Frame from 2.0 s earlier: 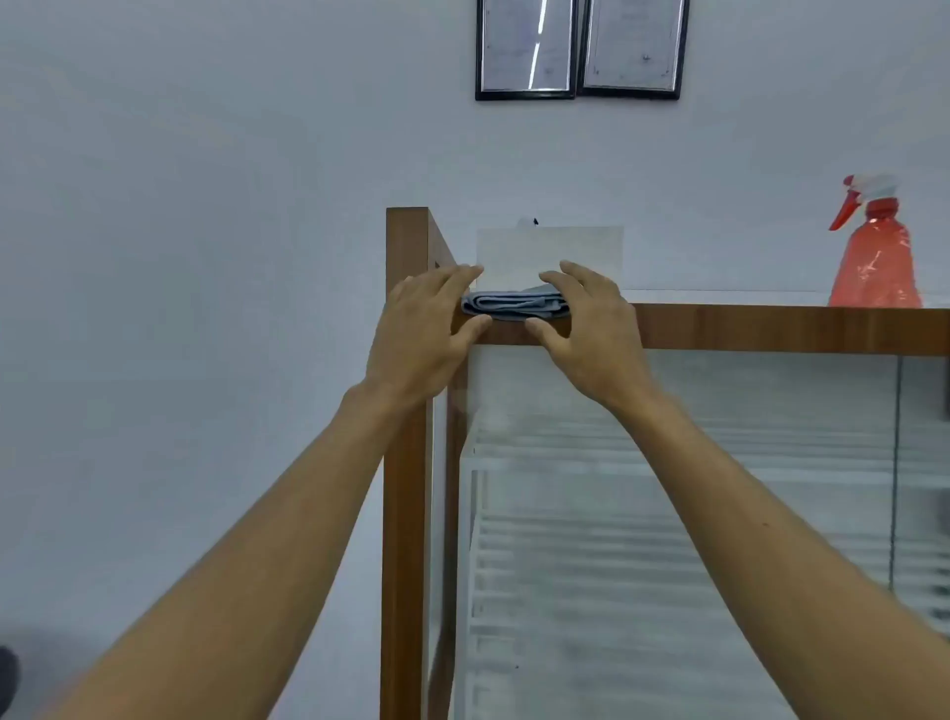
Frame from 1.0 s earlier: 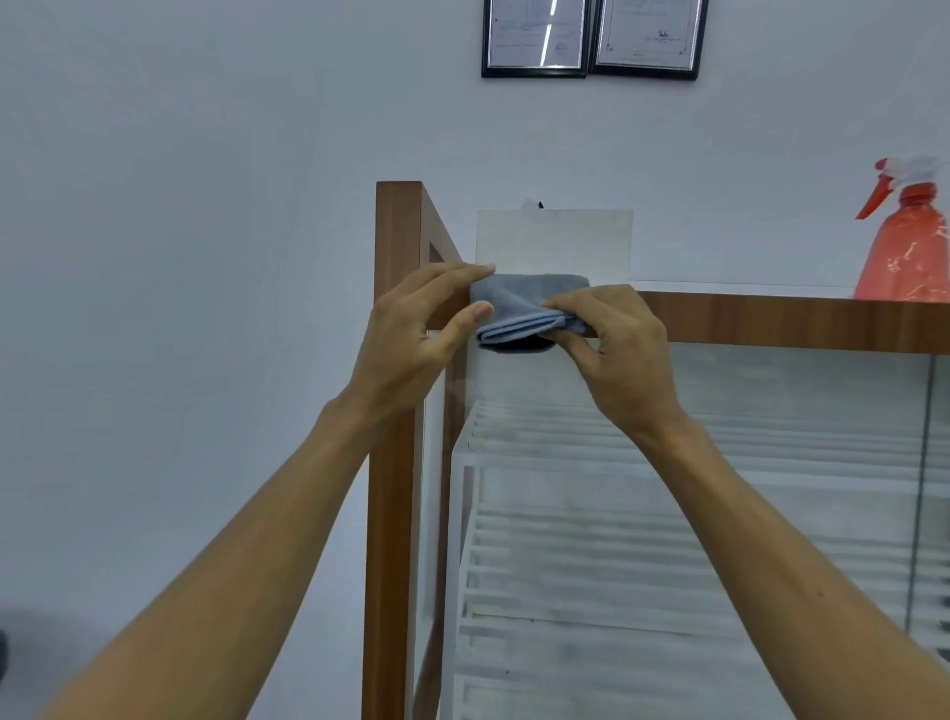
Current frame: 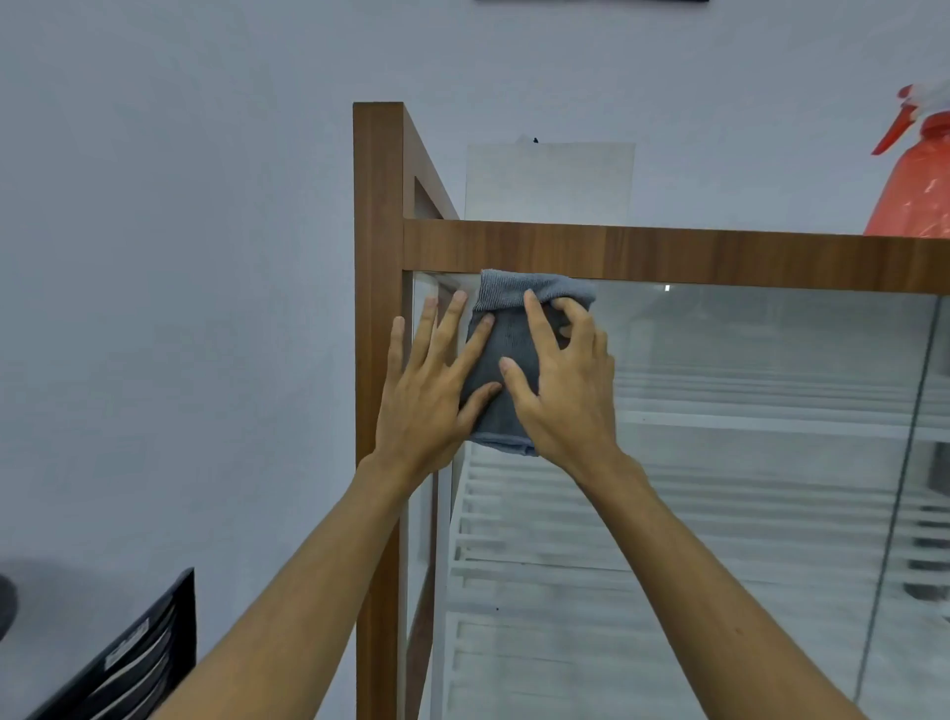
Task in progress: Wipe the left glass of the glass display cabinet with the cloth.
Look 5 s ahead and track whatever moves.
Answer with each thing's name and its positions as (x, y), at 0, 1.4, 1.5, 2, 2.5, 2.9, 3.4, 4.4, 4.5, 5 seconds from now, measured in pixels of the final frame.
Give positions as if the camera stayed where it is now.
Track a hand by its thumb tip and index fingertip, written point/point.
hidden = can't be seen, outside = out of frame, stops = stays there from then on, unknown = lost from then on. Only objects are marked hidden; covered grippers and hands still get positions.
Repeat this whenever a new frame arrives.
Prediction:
blue-grey cleaning cloth: (527, 361) (497, 362) (510, 361) (601, 371) (515, 377) (665, 377) (511, 397) (709, 413) (726, 423) (821, 439)
left hand: (494, 374)/(480, 311) (419, 349)/(412, 296) (420, 350)/(411, 297) (425, 352)/(413, 295) (432, 360)/(419, 305) (433, 357)/(421, 305) (435, 363)/(421, 310) (448, 373)/(435, 317) (487, 389)/(479, 331) (645, 392)/(636, 341)
right hand: (504, 356)/(536, 290) (452, 347)/(474, 297) (466, 344)/(488, 294) (564, 353)/(597, 309) (469, 367)/(491, 315) (625, 357)/(664, 313) (461, 386)/(485, 335) (669, 389)/(711, 346) (688, 398)/(730, 355) (775, 416)/(815, 370)

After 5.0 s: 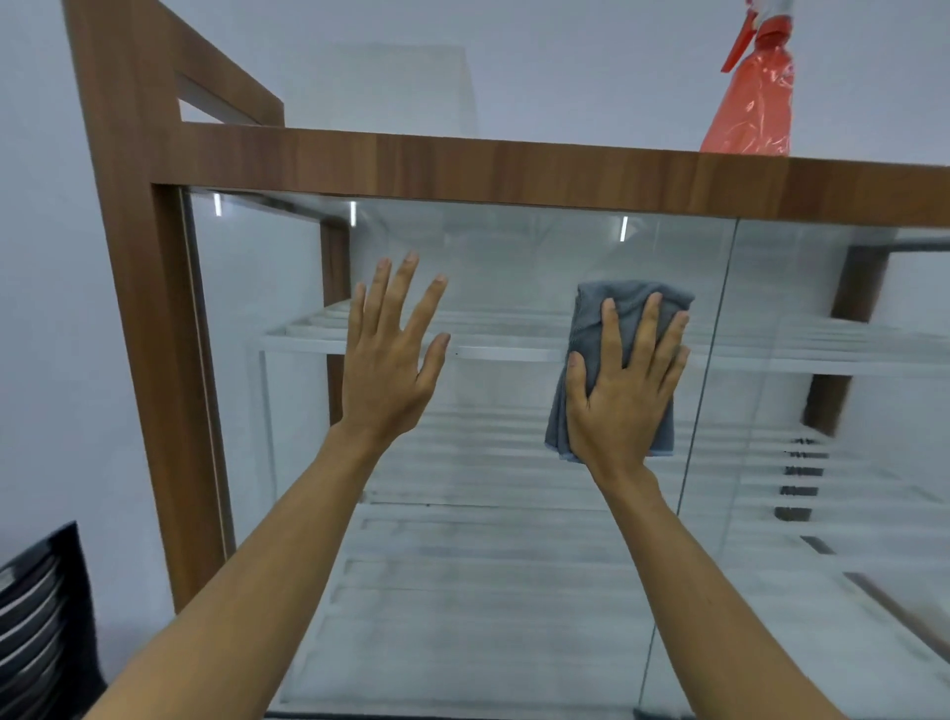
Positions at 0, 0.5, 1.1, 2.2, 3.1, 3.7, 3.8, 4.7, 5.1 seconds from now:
blue-grey cleaning cloth: (619, 370) (532, 338) (649, 366) (660, 354) (718, 334) (557, 447) (505, 457) (377, 388) (368, 431)
left hand: (442, 324)/(432, 269) (441, 327)/(431, 270) (438, 321)/(434, 268) (447, 306)/(444, 255) (445, 306)/(441, 254) (239, 410)/(221, 354) (206, 421)/(191, 366) (221, 410)/(200, 358) (225, 401)/(180, 344)
right hand: (578, 348)/(616, 299) (481, 324)/(512, 265) (607, 343)/(642, 298) (618, 332)/(657, 284) (679, 310)/(727, 264) (517, 428)/(551, 382) (464, 439)/(494, 392) (337, 364)/(383, 322) (332, 408)/(371, 367)

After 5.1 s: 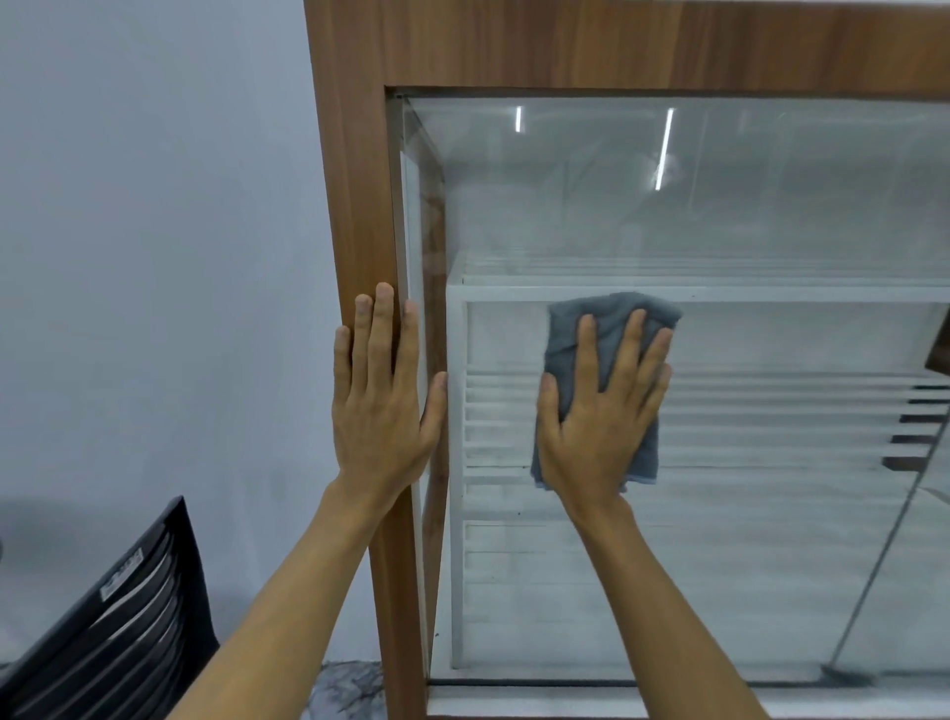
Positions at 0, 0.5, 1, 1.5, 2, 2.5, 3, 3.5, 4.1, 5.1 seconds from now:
blue-grey cleaning cloth: (603, 389) (512, 360) (645, 399) (515, 378) (679, 366) (646, 453) (855, 375) (910, 405) (875, 362) (822, 380)
left hand: (433, 361)/(392, 295) (434, 360)/(402, 298) (436, 363)/(410, 303) (427, 372)/(407, 314) (431, 372)/(409, 315) (474, 388)/(450, 326) (695, 366)/(691, 307) (693, 361)/(689, 304) (689, 362)/(679, 308) (687, 362)/(677, 307)
right hand: (555, 365)/(598, 316) (453, 349)/(481, 286) (597, 371)/(645, 329) (461, 361)/(491, 302) (636, 340)/(685, 288) (597, 427)/(635, 379) (793, 351)/(849, 294) (853, 378)/(901, 330) (814, 345)/(861, 285) (758, 370)/(794, 311)

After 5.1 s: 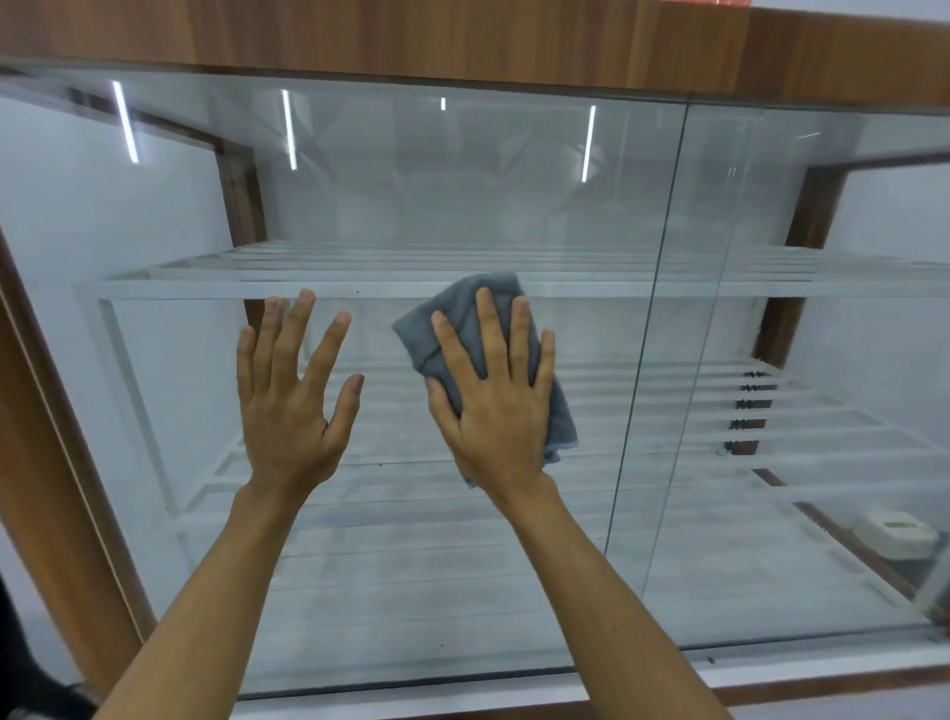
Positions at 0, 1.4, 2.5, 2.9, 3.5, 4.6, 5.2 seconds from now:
blue-grey cleaning cloth: (488, 377) (188, 491) (214, 508) (373, 474) (224, 519) (621, 485) (497, 479)
left hand: (354, 361)/(333, 304) (107, 484)/(92, 437) (111, 486)/(92, 438) (114, 484)/(83, 436) (114, 485)/(87, 436) (393, 469)/(377, 421) (392, 469)/(373, 422)
right hand: (434, 368)/(451, 308) (139, 477)/(154, 422) (173, 491)/(185, 440) (341, 445)/(377, 403) (185, 500)/(203, 450) (587, 457)/(630, 419) (447, 468)/(468, 417)

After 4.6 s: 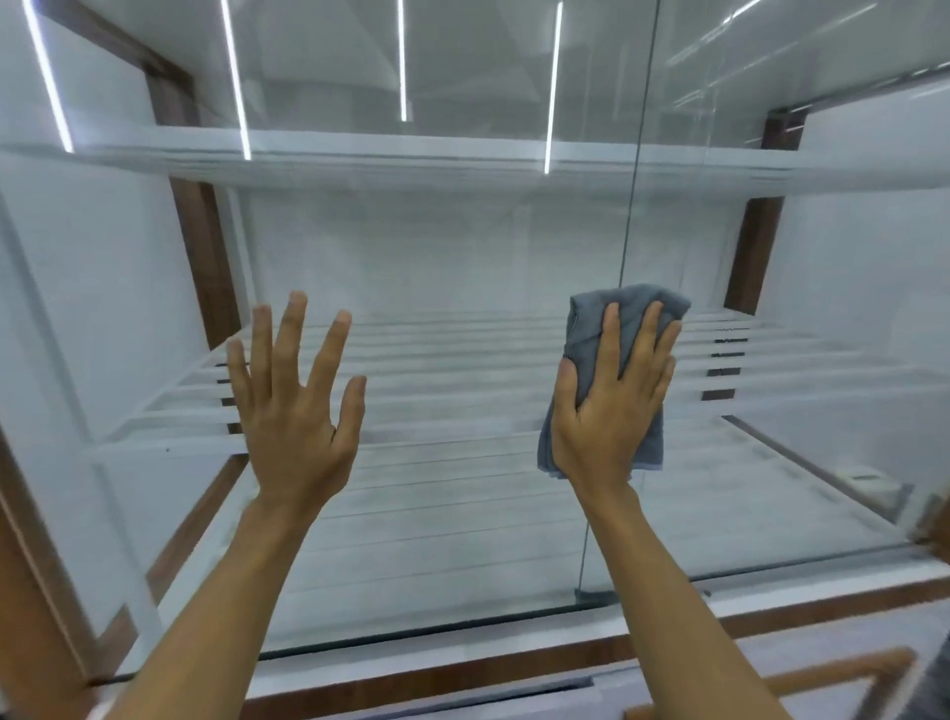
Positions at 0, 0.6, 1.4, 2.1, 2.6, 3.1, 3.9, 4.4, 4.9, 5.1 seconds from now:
blue-grey cleaning cloth: (612, 379) (474, 374) (556, 413) (532, 344) (607, 415) (315, 522) (185, 504) (316, 466) (155, 492) (199, 440)
left hand: (354, 364)/(332, 307) (352, 365)/(328, 308) (354, 365)/(328, 306) (351, 366)/(327, 307) (241, 429)/(207, 370) (76, 531)/(41, 473) (75, 531)/(27, 481) (67, 537)/(20, 486) (71, 532)/(21, 483) (72, 531)/(21, 485)
right hand: (573, 352)/(618, 305) (417, 365)/(439, 299) (507, 394)/(541, 343) (478, 327)/(506, 265) (569, 387)/(616, 343) (264, 508)/(285, 447) (111, 500)/(120, 434) (253, 444)/(279, 383) (81, 486)/(89, 418) (122, 427)/(142, 356)

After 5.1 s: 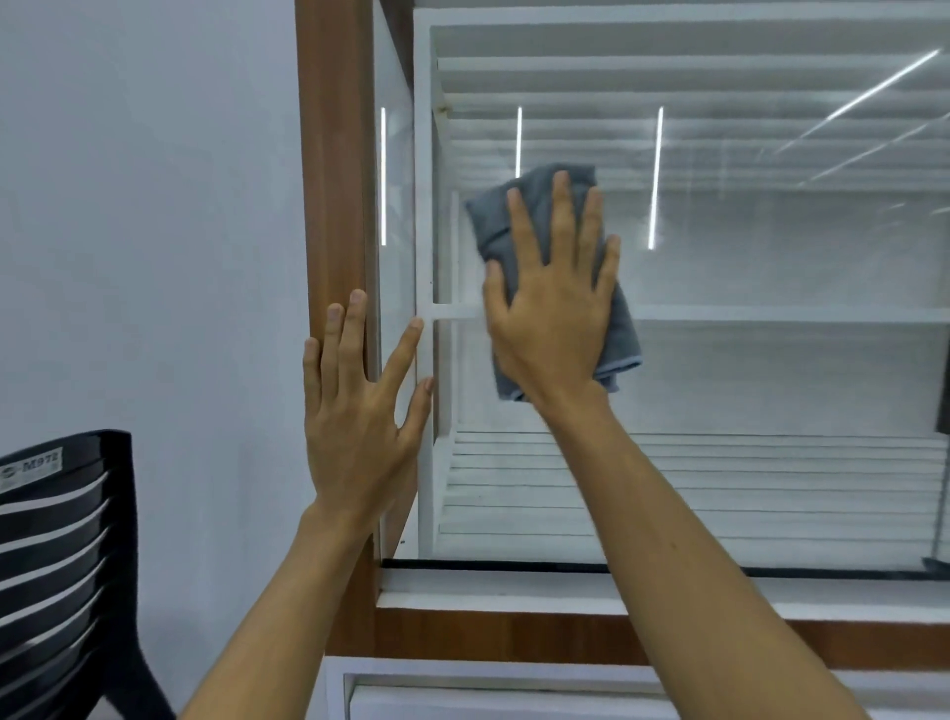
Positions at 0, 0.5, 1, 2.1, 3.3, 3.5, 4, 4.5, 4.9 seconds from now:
blue-grey cleaning cloth: (552, 282) (608, 421) (507, 343) (770, 448) (772, 382) (866, 322) (938, 477) (754, 414) (918, 326)
left hand: (425, 368)/(403, 308) (423, 369)/(402, 315) (420, 370)/(399, 314) (661, 388)/(643, 320) (677, 371)/(659, 312) (676, 369)/(658, 312) (673, 370)/(658, 313) stops
right hand: (496, 259)/(528, 190) (553, 398)/(593, 337) (451, 326)/(474, 261) (706, 422)/(749, 359) (714, 365)/(744, 299) (806, 299)/(846, 234) (876, 442)/(931, 393) (696, 395)/(729, 332) (860, 295)/(913, 234)

